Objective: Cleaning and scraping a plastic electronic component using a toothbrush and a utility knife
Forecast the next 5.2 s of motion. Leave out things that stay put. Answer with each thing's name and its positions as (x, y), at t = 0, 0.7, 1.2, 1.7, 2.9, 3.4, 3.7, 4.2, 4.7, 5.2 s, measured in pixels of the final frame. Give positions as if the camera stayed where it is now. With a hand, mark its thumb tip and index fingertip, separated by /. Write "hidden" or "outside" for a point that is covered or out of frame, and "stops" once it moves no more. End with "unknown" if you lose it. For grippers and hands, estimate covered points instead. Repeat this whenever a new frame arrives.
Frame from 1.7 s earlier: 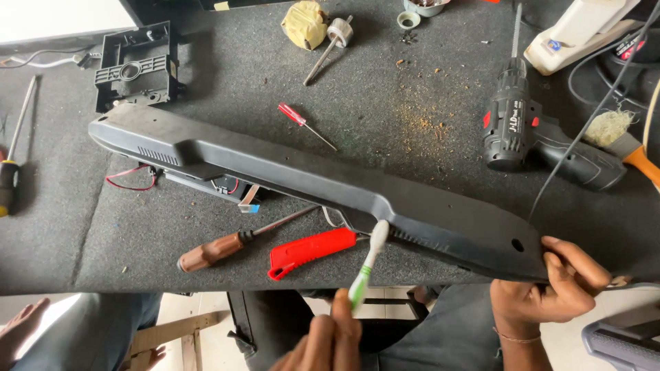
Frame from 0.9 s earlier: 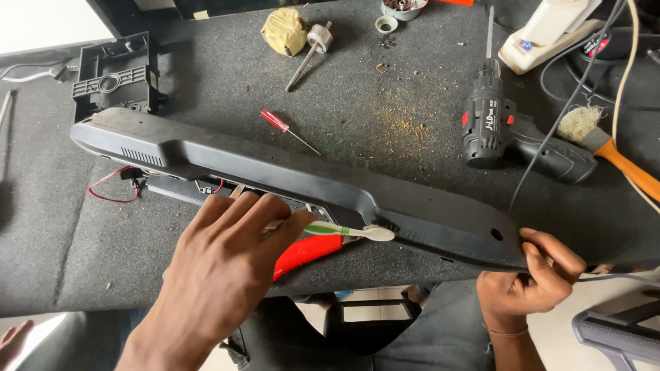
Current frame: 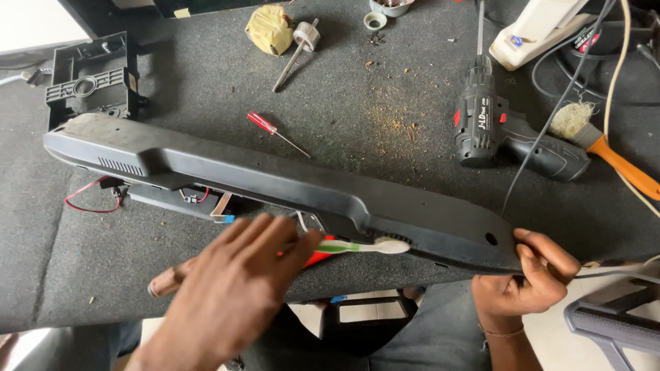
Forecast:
long black plastic housing: (280, 188) (278, 186) (274, 183) (273, 182) (284, 185) (282, 191) (281, 195) (282, 205) (283, 216) (280, 213)
green and white toothbrush: (338, 246) (361, 256) (360, 256) (481, 269) (299, 253) (307, 257) (436, 285) (226, 237) (240, 238) (271, 237)
left hand: (301, 272)/(318, 234) (325, 284)/(336, 253) (315, 286)/(335, 239) (449, 286)/(444, 300) (243, 284)/(280, 255) (279, 287)/(288, 265) (390, 305)/(414, 273) (197, 288)/(202, 236) (222, 292)/(224, 239) (254, 295)/(257, 240)
right hand: (522, 257)/(530, 260) (524, 254)/(526, 257) (521, 250)/(519, 250) (518, 256)/(525, 249) (513, 273)/(526, 264) (509, 269)/(516, 263) (503, 257)/(501, 257) (514, 264)/(521, 274) (511, 258)/(515, 277) (514, 258)/(513, 272)

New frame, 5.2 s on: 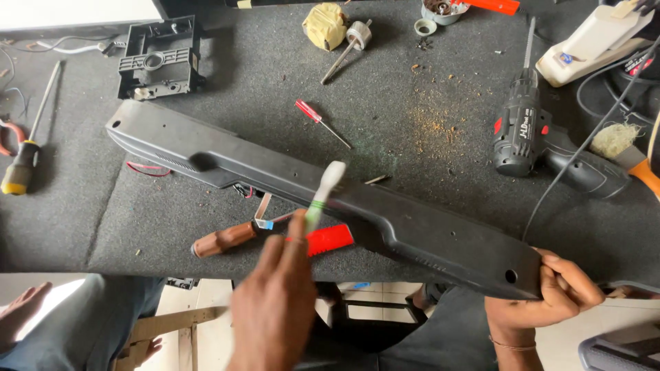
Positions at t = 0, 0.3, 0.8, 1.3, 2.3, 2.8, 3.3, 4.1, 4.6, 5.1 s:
long black plastic housing: (320, 194) (320, 195) (319, 188) (319, 187) (325, 179) (328, 181) (325, 181) (327, 180) (329, 180) (331, 195)
green and white toothbrush: (313, 212) (377, 252) (230, 239) (335, 260) (274, 234) (225, 205) (283, 231) (166, 182) (108, 165) (189, 175)
left hand: (291, 264)/(301, 213) (353, 285)/(358, 246) (229, 269)/(223, 237) (330, 301)/(322, 260) (261, 274)/(261, 234) (215, 244)/(212, 210) (270, 280)/(268, 236) (148, 197)/(155, 188) (103, 189)/(103, 173) (192, 213)/(182, 178)
right hand: (547, 261)/(546, 274) (536, 263)/(547, 272) (546, 264)/(541, 274) (538, 259)/(536, 270) (535, 280)/(542, 269) (525, 297)/(545, 269) (530, 288)/(543, 268) (527, 288)/(540, 269) (526, 292)/(540, 268) (551, 281)/(537, 277)

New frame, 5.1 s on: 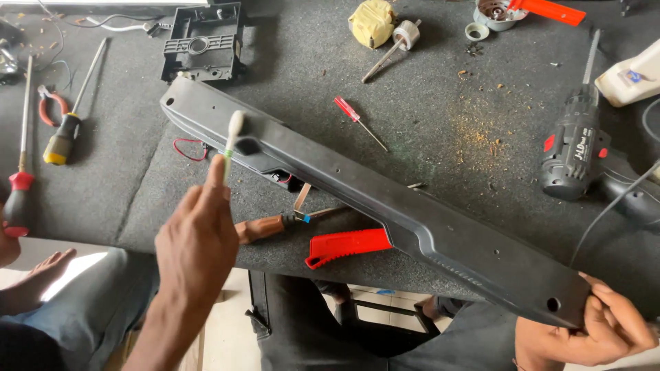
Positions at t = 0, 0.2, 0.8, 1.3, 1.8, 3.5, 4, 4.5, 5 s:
long black plastic housing: (366, 193) (360, 187) (363, 190) (361, 190) (347, 184) (366, 215) (371, 205) (369, 191) (364, 159)
green and white toothbrush: (227, 157) (191, 132) (225, 139) (383, 233) (309, 214) (244, 184) (210, 143) (341, 215) (345, 147)
red utility knife: (350, 245) (350, 245) (350, 245) (350, 245) (350, 245) (350, 245) (350, 245) (375, 258) (347, 184)
left hand: (226, 195)/(220, 159) (180, 157)/(187, 129) (212, 175)/(215, 140) (317, 280)/(351, 227) (264, 234)/(281, 203) (249, 236)/(249, 200) (219, 200)/(208, 168) (383, 278)/(323, 270) (348, 203)/(327, 209)
right hand: (604, 313)/(586, 307) (580, 323)/(582, 301) (576, 335)/(586, 302) (512, 318)/(582, 260) (561, 299)/(572, 281) (551, 308)/(565, 283) (577, 263)/(577, 267) (563, 246)/(580, 235) (582, 208)/(594, 191)

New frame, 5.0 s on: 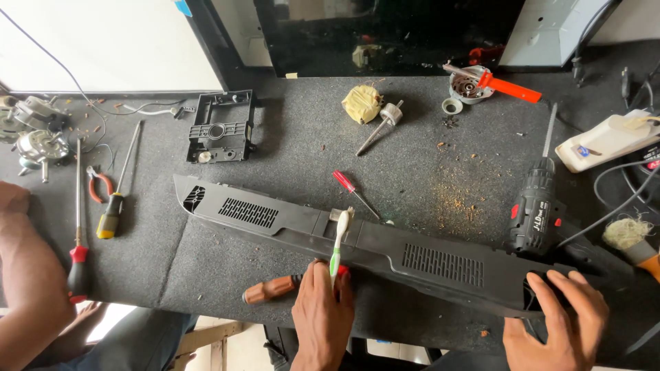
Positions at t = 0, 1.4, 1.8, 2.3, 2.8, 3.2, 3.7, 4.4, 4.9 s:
long black plastic housing: (356, 242) (356, 243) (354, 249) (348, 238) (342, 236) (339, 247) (338, 243) (351, 233) (351, 236)
green and white toothbrush: (335, 260) (184, 232) (164, 237) (207, 281) (209, 274) stops
red utility knife: (341, 273) (328, 291) (328, 291) (328, 291) (328, 291) (328, 292) (293, 303) (317, 284) (291, 263)
brown-handled screwdriver: (296, 280) (296, 280) (296, 280) (296, 280) (296, 280) (289, 299) (307, 293) (320, 289) (329, 286)
left hand: (346, 275)/(329, 281) (198, 253)/(188, 240) (181, 260)/(174, 252) (207, 298)/(211, 279) (269, 281)/(268, 265) (331, 308)/(323, 282) (299, 310)/(289, 302) (309, 285)/(309, 279) (310, 278)/(287, 241)
right hand: (530, 288)/(534, 278) (485, 291)/(507, 246) (471, 290)/(484, 238) (466, 289)/(479, 229) (458, 287)/(472, 227) (432, 288)/(449, 225) (427, 281)/(443, 223) (439, 276)/(457, 224) (440, 280)/(456, 230)

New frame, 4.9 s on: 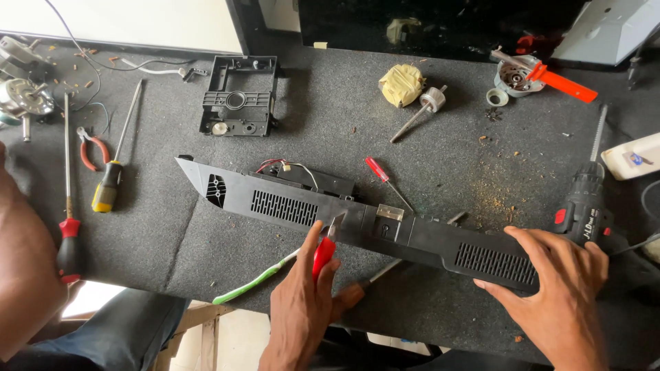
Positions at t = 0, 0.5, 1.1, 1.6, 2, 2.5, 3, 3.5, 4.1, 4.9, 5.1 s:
red utility knife: (324, 256) (321, 254) (315, 253) (303, 238) (299, 222) (303, 223) (304, 225) (333, 254) (335, 262) (384, 363) (377, 354)
left hand: (344, 273)/(319, 232) (358, 292)/(342, 231) (362, 289)/(349, 232) (315, 254)/(348, 223) (316, 237)/(345, 214) (315, 241)/(349, 214) (314, 243)/(351, 215) (353, 287)/(344, 228) (356, 270)/(356, 233) outside/(408, 358) unknown
right hand: (481, 283)/(508, 233) (481, 283)/(507, 230) (397, 268)/(396, 209) (378, 249)/(376, 195) (383, 251)/(376, 194) stops

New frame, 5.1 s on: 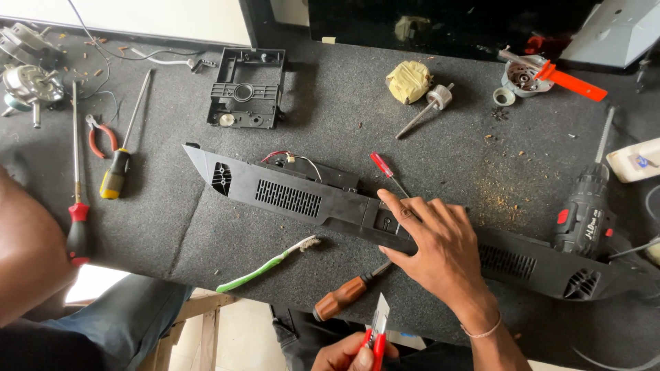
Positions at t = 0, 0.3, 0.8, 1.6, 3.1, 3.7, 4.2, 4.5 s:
red utility knife: (377, 346) (364, 328) (361, 325) (350, 312) (349, 266) (327, 251) (332, 259) (322, 254)

